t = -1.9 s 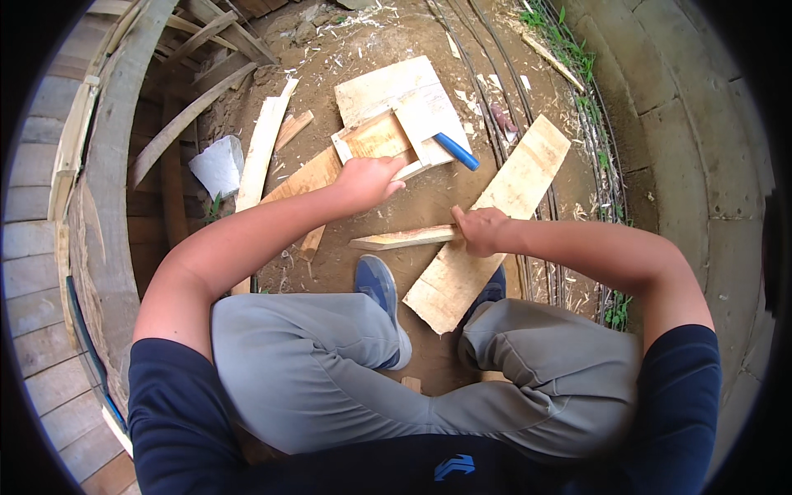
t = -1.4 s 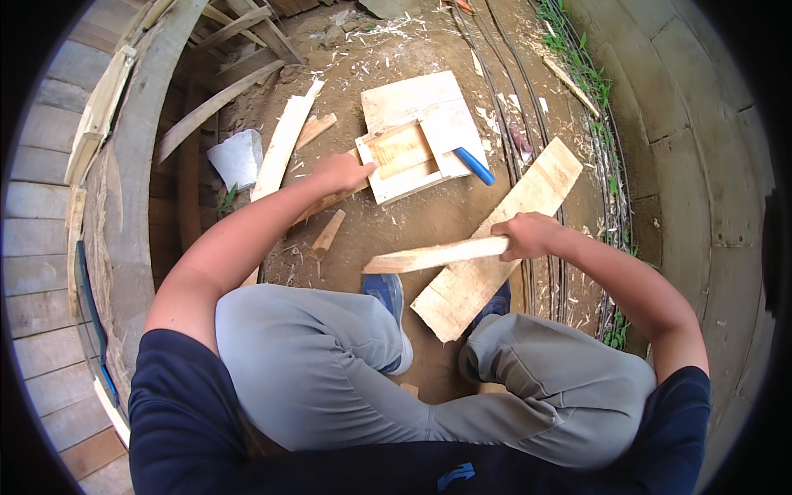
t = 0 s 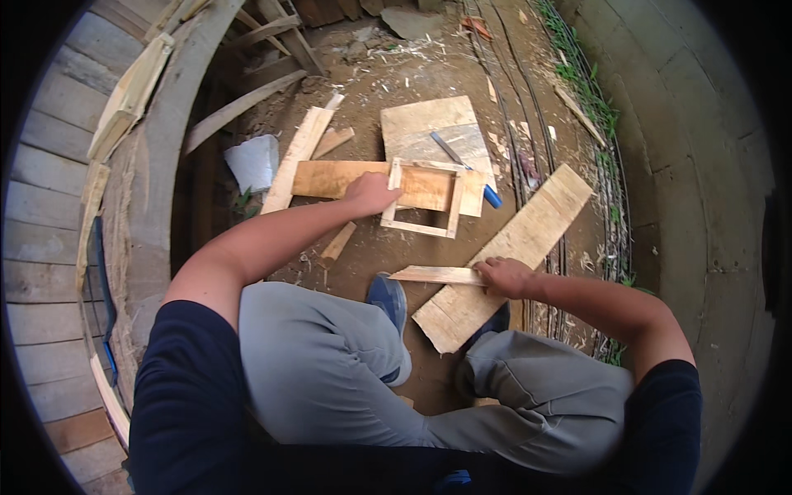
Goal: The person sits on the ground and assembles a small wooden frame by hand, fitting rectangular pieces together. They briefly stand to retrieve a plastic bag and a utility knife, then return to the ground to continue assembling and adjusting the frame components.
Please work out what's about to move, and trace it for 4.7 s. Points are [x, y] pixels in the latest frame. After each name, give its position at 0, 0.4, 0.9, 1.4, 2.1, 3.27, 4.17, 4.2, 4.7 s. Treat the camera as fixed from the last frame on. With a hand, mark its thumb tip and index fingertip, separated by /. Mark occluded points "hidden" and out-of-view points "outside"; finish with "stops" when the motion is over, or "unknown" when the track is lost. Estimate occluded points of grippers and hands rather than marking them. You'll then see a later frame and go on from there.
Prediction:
small rectangular wooden frame: [423, 197] [424, 194] [422, 194] [425, 196] [399, 226] [427, 165] [358, 165] [356, 165] [391, 166]
orange-grained wooden plank: [386, 186] [392, 179] [388, 179] [378, 178] [404, 174] [442, 130] [349, 131] [345, 132] [400, 135]
long pointed wooden slat: [455, 276] [485, 287] [495, 252] [574, 167] [562, 150] [554, 202] [510, 235] [506, 237] [538, 183]
left hand: [400, 193]/[385, 193] [400, 184]/[386, 190] [384, 193]/[364, 205] [394, 204]/[388, 205] [379, 200]/[376, 189] [412, 135]/[406, 124] [323, 142]/[317, 137] [321, 141]/[316, 136] [365, 141]/[360, 134]
right hand: [491, 291]/[480, 269] [507, 289]/[500, 274] [503, 270]/[496, 247] [533, 193]/[525, 153] [538, 154]/[537, 141] [529, 198]/[538, 194] [483, 244]/[477, 219] [480, 249]/[475, 225] [511, 175]/[521, 170]

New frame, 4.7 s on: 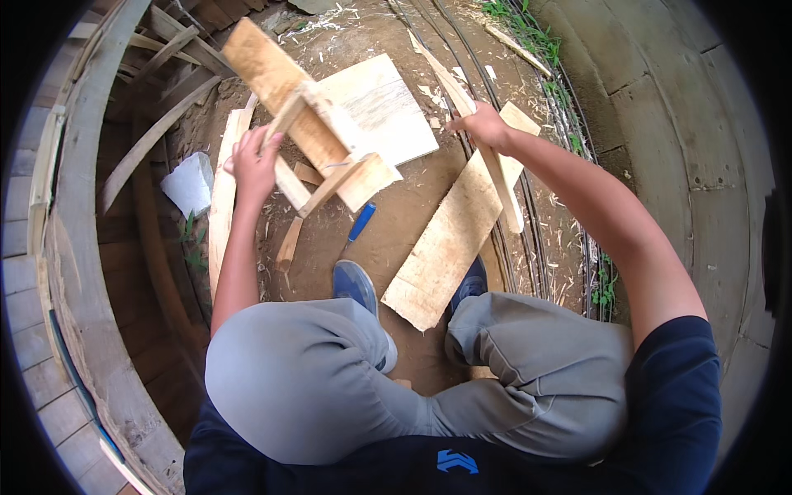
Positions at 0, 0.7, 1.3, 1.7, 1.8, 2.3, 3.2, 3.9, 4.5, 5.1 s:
small rectangular wooden frame: [316, 151] [434, 108] [437, 111] [434, 111] [437, 113] [433, 112] [442, 111] [443, 113] [438, 114] [436, 115]
orange-grained wooden plank: [309, 118] [423, 80] [431, 83] stops
long pointed wooden slat: [480, 126] [536, 115] [526, 92] [528, 34] [528, 39] [533, 27] [489, 38] [488, 43] [474, 29] [499, 38]
left hand: [280, 134]/[275, 129] [406, 89]/[396, 80] [409, 88]/[402, 79] [411, 88]/[408, 78] [414, 91]/[410, 79] [428, 137]/[405, 76] [431, 146]/[420, 77] [429, 150]/[412, 73] [426, 151]/[403, 79] [434, 148]/[412, 80]
right hand: [448, 125]/[459, 117] [510, 109]/[518, 108] [497, 80]/[506, 73] [504, 2]/outside [506, 4]/outside outside [472, 16]/[484, 0] [471, 4]/outside outside [495, 17]/[505, 9]

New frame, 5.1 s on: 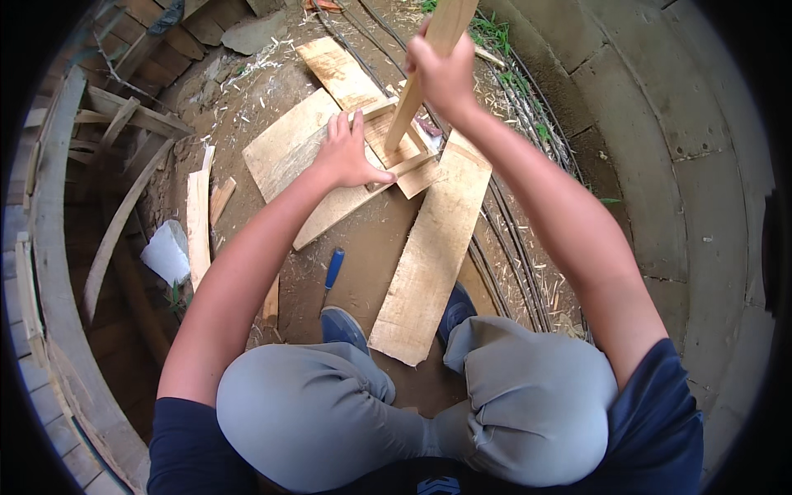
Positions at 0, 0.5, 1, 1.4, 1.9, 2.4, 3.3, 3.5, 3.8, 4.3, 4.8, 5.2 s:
small rectangular wooden frame: [389, 144] [391, 142] [393, 142] [399, 143] [400, 147] [396, 149] [287, 170] [297, 186] [304, 190] stops
orange-grained wooden plank: [369, 114] [369, 114] [369, 114] [369, 114] [369, 114] [382, 126] [267, 166] [279, 181] [284, 183] stops
long pointed wooden slat: [433, 52] [422, 58] [425, 52] [434, 61] [471, 51] [520, 169] [448, 185] [437, 202] [445, 204] [442, 208] [417, 204] [408, 200]
left hand: [392, 179]/[357, 110] [389, 182]/[355, 113] [389, 183]/[359, 113] [392, 184]/[366, 114] [398, 188]/[371, 117] [396, 183]/[380, 128] [309, 198]/[266, 168] [318, 217]/[278, 188] [324, 224]/[288, 196] [336, 226]/[311, 207] [338, 214]/[325, 218] [337, 208]/[323, 215]
right hand: [423, 28]/[434, 15] outside outside outside/[486, 0] outside [484, 139]/[508, 136] [442, 201]/[458, 180] [423, 214]/[440, 196] [402, 211]/[415, 193] [404, 214]/[413, 195] [417, 217]/[412, 196] [419, 212]/[411, 197]

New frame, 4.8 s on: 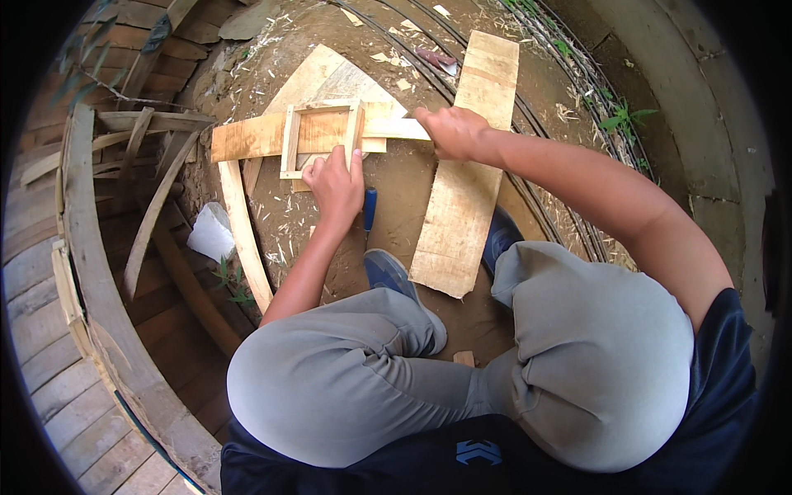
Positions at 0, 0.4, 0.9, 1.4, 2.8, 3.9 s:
long pointed wooden slat: [439, 130] [429, 126] [464, 123] [453, 125] [462, 122] [437, 114]

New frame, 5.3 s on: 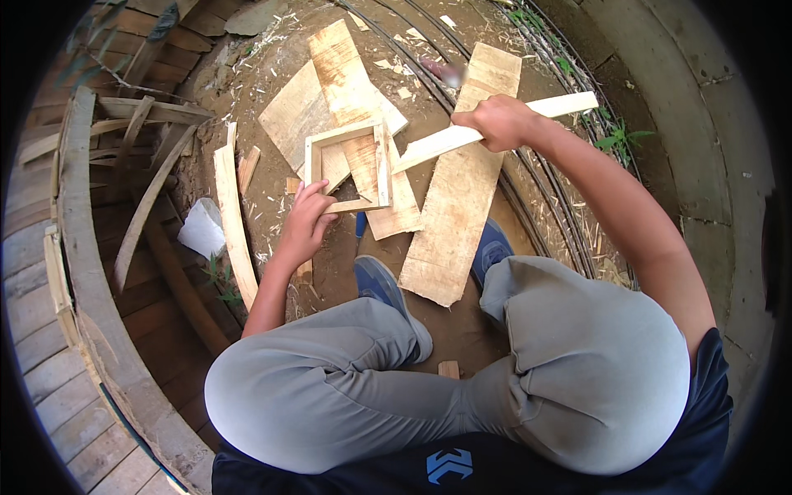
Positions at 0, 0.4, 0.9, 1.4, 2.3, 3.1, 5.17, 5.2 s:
small rectangular wooden frame: [348, 168] [317, 151] [311, 150] [309, 148] [309, 145] [295, 151] [290, 142] [290, 141]
orange-grained wooden plank: [361, 127] [338, 120] [332, 109] [332, 106] [328, 104] [327, 126] stops
long pointed wooden slat: [493, 127] [467, 121] [406, 133] [405, 134] [389, 130] [431, 106] [392, 135] [392, 135]
left hand: [333, 213]/[333, 204] [292, 192]/[296, 184] [292, 189]/[295, 177] [290, 188]/[294, 175] [291, 184]/[291, 173] [288, 150]/[279, 139] [307, 174]/[304, 164] [307, 174]/[304, 164]
right hand: [488, 133]/[467, 125] [441, 129]/[427, 119] [415, 145]/[415, 131] [413, 150]/[417, 142] [414, 144]/[415, 141] [417, 110]/[407, 99] [412, 142]/[410, 134] [412, 142]/[410, 133]

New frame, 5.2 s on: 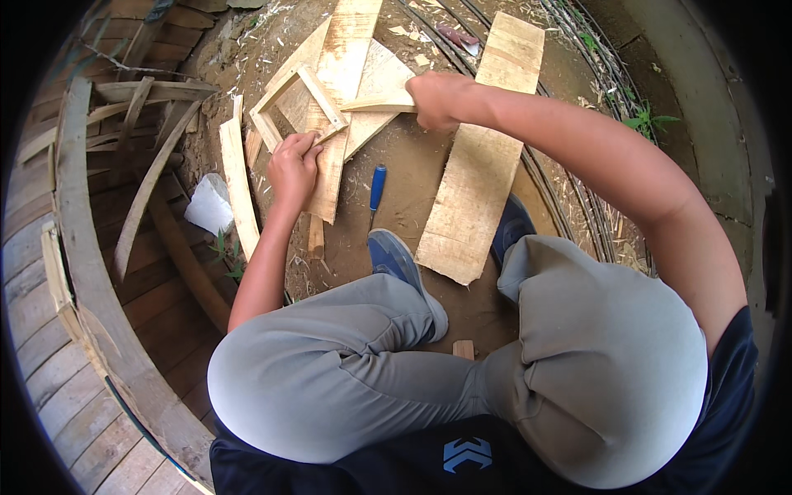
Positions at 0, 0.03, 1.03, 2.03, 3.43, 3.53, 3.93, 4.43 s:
small rectangular wooden frame: [298, 111] [298, 111] [297, 113] [313, 95] [315, 103] [314, 103] [311, 97] [261, 116]
orange-grained wooden plank: [339, 94] [339, 94] [339, 94] [360, 99] stops
long pointed wooden slat: [408, 103] [409, 103] [409, 106] [482, 90] [447, 113] [447, 113] [452, 114] [466, 94]
left hand: [317, 145]/[314, 134] [317, 144]/[314, 134] [311, 145]/[308, 134] [317, 130]/[318, 119] [327, 142]/[329, 129] [327, 142]/[329, 129] [317, 136]/[318, 121] [250, 121]/[254, 108]
right hand: [431, 110]/[428, 102] [431, 110]/[428, 101] [427, 124]/[422, 102] [479, 105]/[442, 74] [466, 125]/[457, 115] [465, 129]/[460, 118] [465, 130]/[460, 121] [482, 123]/[469, 105]

